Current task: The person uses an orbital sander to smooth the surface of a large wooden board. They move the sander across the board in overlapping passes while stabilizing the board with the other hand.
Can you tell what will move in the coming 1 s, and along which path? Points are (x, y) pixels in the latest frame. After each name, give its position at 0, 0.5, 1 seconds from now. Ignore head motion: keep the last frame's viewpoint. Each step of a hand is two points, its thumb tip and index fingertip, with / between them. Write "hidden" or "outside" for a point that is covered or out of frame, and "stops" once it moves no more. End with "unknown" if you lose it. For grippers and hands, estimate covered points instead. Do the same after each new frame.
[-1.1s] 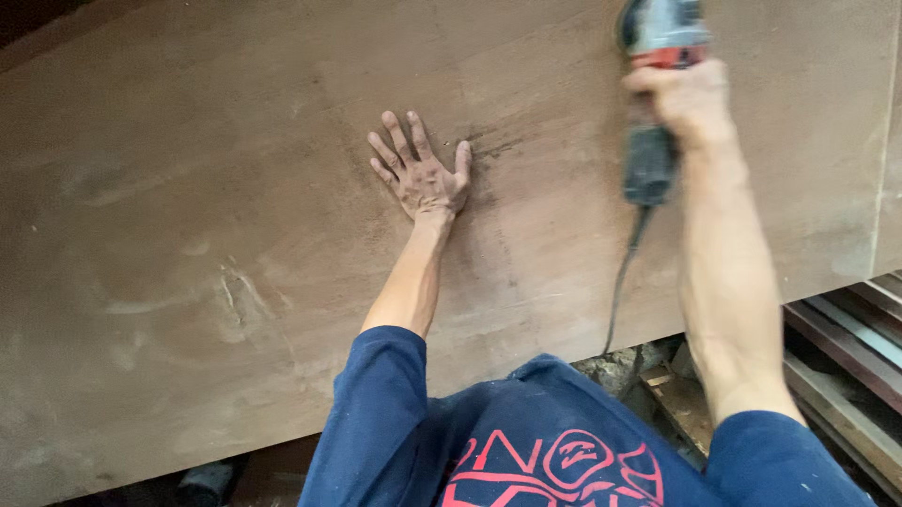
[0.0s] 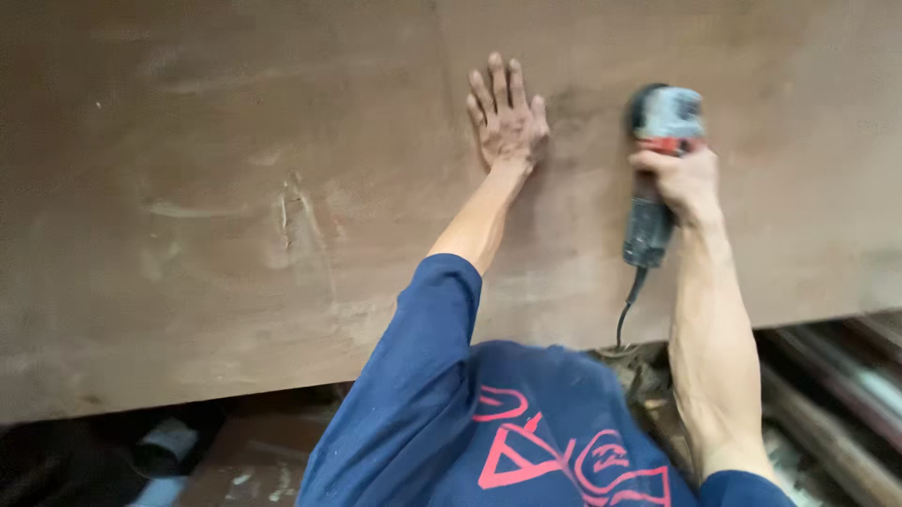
gray and orange corded sander: (664, 162) (409, 226) (378, 161)
left hand: (534, 106)/(509, 65) (380, 237)/(366, 211) (417, 217)/(388, 184)
right hand: (636, 161)/(653, 147) (390, 241)/(430, 206) (353, 173)/(395, 140)

